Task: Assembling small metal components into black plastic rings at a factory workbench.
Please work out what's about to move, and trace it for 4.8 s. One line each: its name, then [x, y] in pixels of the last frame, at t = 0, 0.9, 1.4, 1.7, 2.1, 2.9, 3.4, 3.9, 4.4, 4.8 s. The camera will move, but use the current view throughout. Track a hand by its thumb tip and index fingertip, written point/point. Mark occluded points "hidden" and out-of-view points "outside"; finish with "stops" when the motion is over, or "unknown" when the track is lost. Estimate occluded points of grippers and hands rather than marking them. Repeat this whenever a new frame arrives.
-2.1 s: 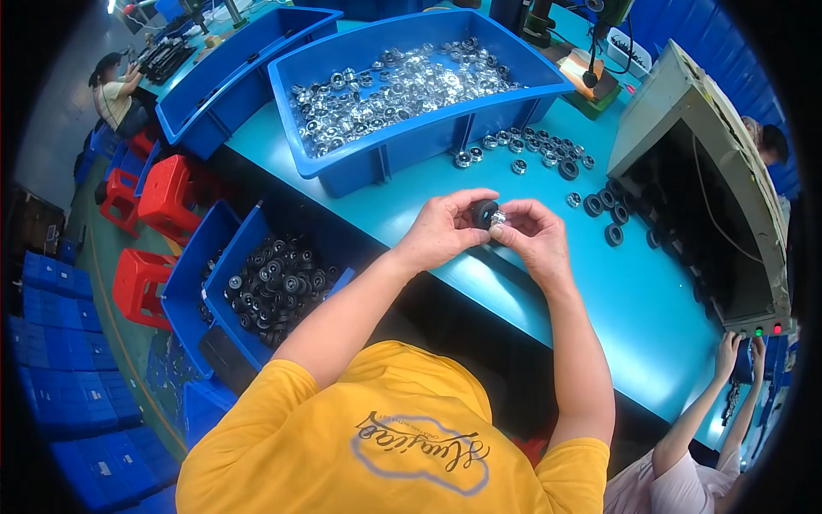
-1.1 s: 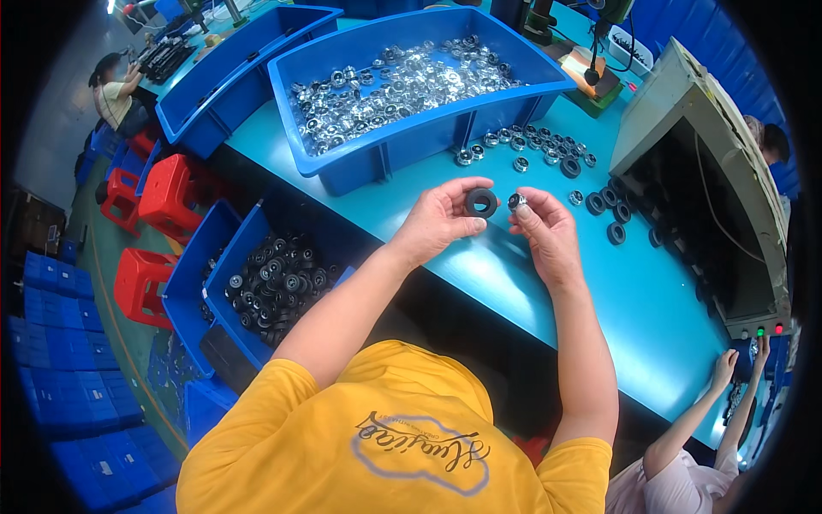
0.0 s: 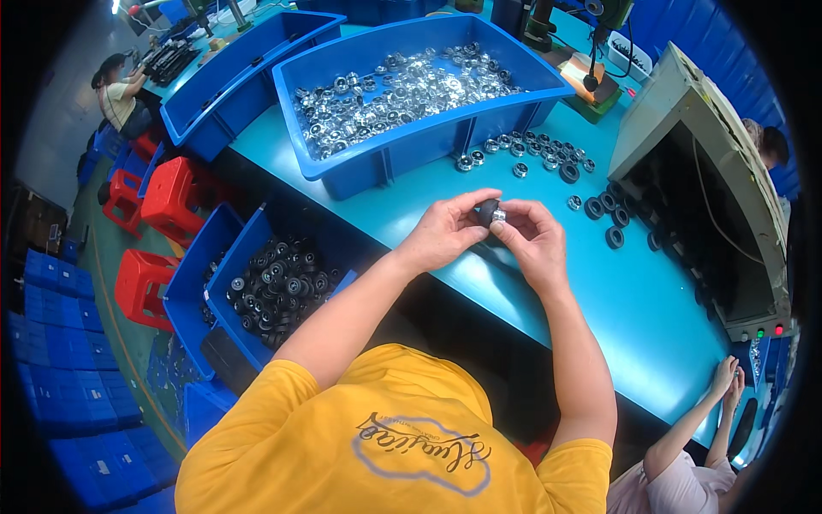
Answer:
black plastic ring: [487, 212] [478, 214] [479, 213] [478, 212] [474, 206] [472, 204] [473, 205] [469, 199] [472, 202] [476, 206]
left hand: [492, 234]/[499, 198] [488, 236]/[486, 200] [486, 237]/[489, 200] [485, 235]/[489, 199] [481, 229]/[484, 193] [480, 226]/[479, 191] [480, 226]/[478, 192] [477, 213]/[474, 184] [454, 187]/[486, 188] [459, 194]/[485, 190]

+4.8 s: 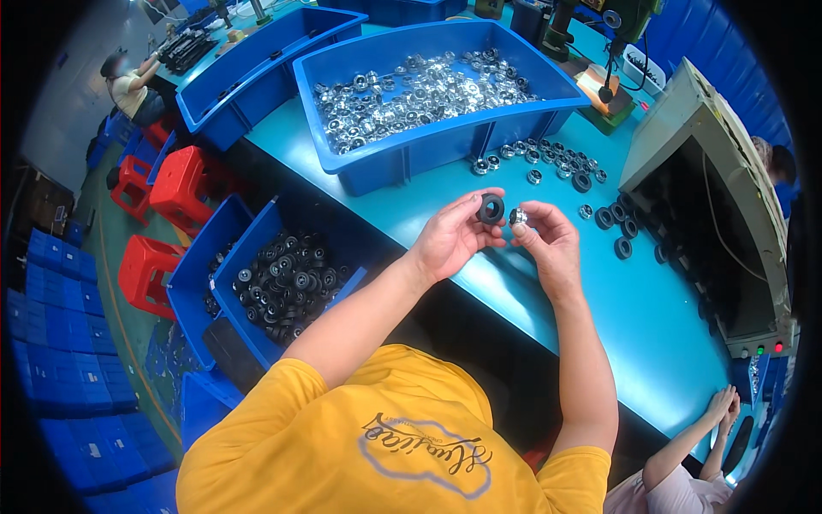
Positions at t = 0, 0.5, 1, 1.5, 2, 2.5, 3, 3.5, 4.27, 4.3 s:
black plastic ring: [491, 209] [491, 211] [494, 212] [499, 216] [499, 217] [500, 218] [492, 218] [498, 217] [509, 227] [510, 226]
small shiny metal hub: [518, 217] [514, 219] [512, 220] [505, 222] [504, 223] [505, 223] [492, 220] [498, 220] [509, 228] [510, 228]
left hand: [474, 196]/[500, 195] [475, 199]/[502, 195] [478, 200]/[503, 194] [489, 210]/[510, 201] [509, 232]/[515, 205] [510, 237]/[515, 205] [497, 217]/[506, 206] [500, 216]/[509, 206] [512, 244]/[521, 202] [512, 243]/[521, 204]
right hand: [513, 228]/[520, 209] [509, 230]/[516, 212] [506, 232]/[513, 214] [499, 234]/[513, 217] [505, 234]/[514, 221] [500, 234]/[514, 219] [497, 240]/[496, 217] [501, 238]/[501, 214] [509, 229]/[508, 222] [510, 230]/[510, 222]

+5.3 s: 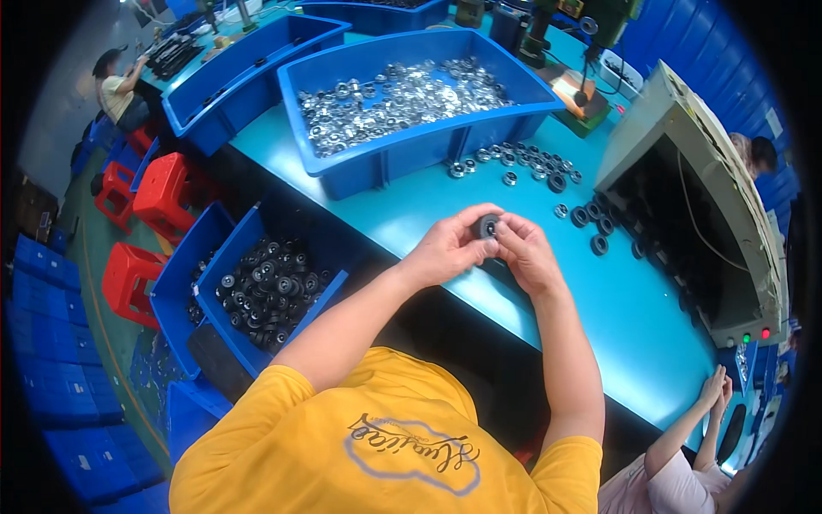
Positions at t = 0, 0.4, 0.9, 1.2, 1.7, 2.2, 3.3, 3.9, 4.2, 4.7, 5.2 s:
black plastic ring: [487, 227] [338, 255] hidden hidden hidden hidden hidden hidden hidden hidden hidden
black plastic ring: [556, 182] [556, 182] [554, 183] [486, 212] [475, 216] [475, 214] [479, 230] stops
small shiny metal hub: [560, 211] [560, 211] [560, 211] [560, 211] [555, 205] [499, 218] hidden hidden hidden hidden hidden
left hand: [490, 245]/[499, 214] [339, 265]/[343, 245] [372, 252]/[376, 225] [474, 194]/[499, 194] [461, 192]/[494, 204] [461, 197]/[484, 198] [496, 247]/[490, 215] [495, 249]/[488, 210] [492, 248]/[491, 208] stops
right hand: [494, 225]/[481, 219] [552, 206]/[557, 196] [553, 197]/[558, 187] [501, 229]/[505, 216] [556, 216]/[559, 199] [499, 231]/[503, 210] [481, 246]/[491, 197] [491, 230]/[489, 203] [494, 227]/[492, 201] [493, 229]/[490, 203] [492, 234]/[485, 209]

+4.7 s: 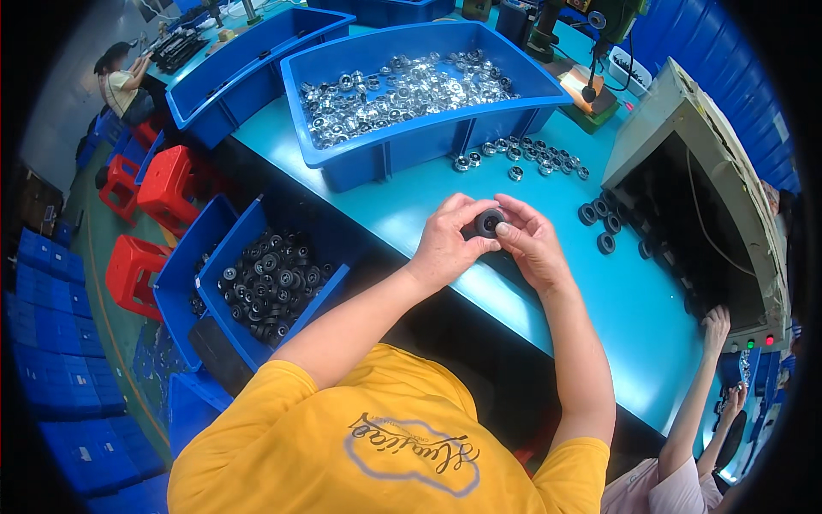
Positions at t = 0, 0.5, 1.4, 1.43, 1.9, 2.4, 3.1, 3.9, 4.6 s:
left hand: [496, 247]/[498, 206] [494, 244]/[497, 205] [495, 243]/[495, 208] [495, 243]/[495, 208] [499, 247]/[496, 210] [502, 247]/[500, 208] [498, 247]/[497, 207] [489, 228]/[486, 221] [490, 231]/[490, 233]
right hand: [500, 226]/[497, 199] [499, 231]/[493, 204] [511, 210]/[486, 216] [511, 210]/[485, 217] [510, 211]/[486, 218] [511, 211]/[485, 215] [505, 217]/[493, 227] [498, 219]/[496, 218] [501, 225]/[498, 232]

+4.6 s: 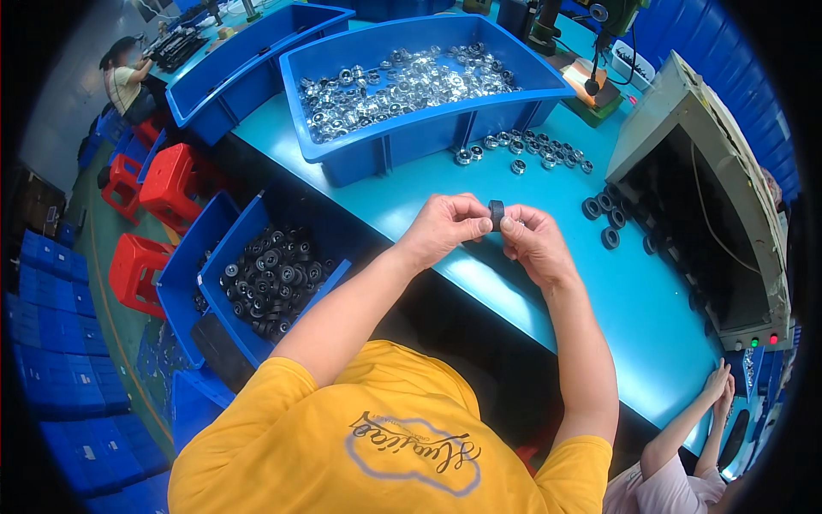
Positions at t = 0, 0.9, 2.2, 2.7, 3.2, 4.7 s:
black plastic ring: [496, 215] [496, 214] [486, 222] [485, 222] [488, 215] [478, 209]
left hand: [491, 226]/[492, 227] [495, 228]/[490, 224] [500, 235]/[489, 206] [498, 234]/[488, 209] [496, 227]/[492, 201] [462, 200]/[489, 189]
right hand: [503, 219]/[500, 227] [505, 216]/[500, 221] [503, 212]/[490, 225] [501, 213]/[491, 230] [507, 206]/[497, 224] [510, 212]/[508, 187]

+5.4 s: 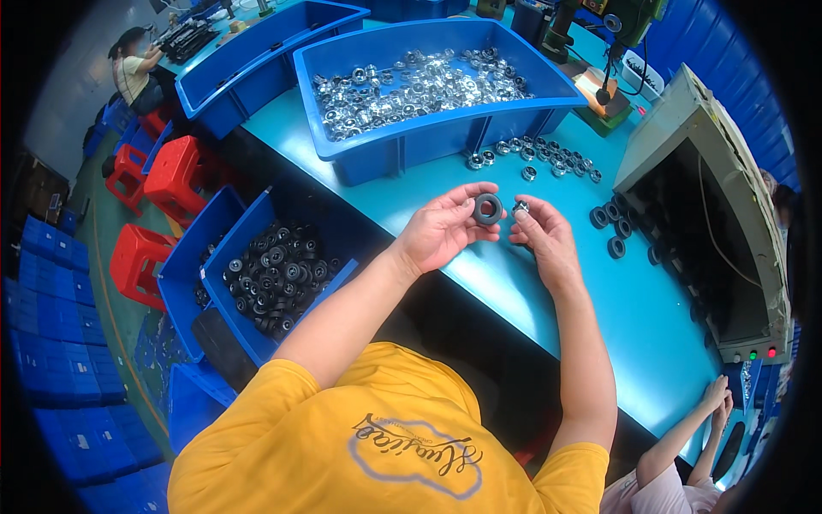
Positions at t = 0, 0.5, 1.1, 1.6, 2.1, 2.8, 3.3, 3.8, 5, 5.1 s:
black plastic ring: [487, 209] [486, 208] [488, 205] [475, 195] [482, 202] [493, 211] [486, 212] [481, 214] [493, 212] [494, 219]
small shiny metal hub: [520, 207] [520, 208] [516, 211] [512, 215] [502, 218] [499, 217] [492, 217] hidden [493, 213] [496, 219]
left hand: [469, 199]/[494, 188] [469, 199]/[491, 186] [474, 201]/[491, 186] [459, 182]/[481, 194] [464, 184]/[486, 201] [482, 199]/[504, 199] [495, 212]/[502, 206] [491, 213]/[496, 209] [501, 225]/[510, 200] [502, 238]/[510, 198]

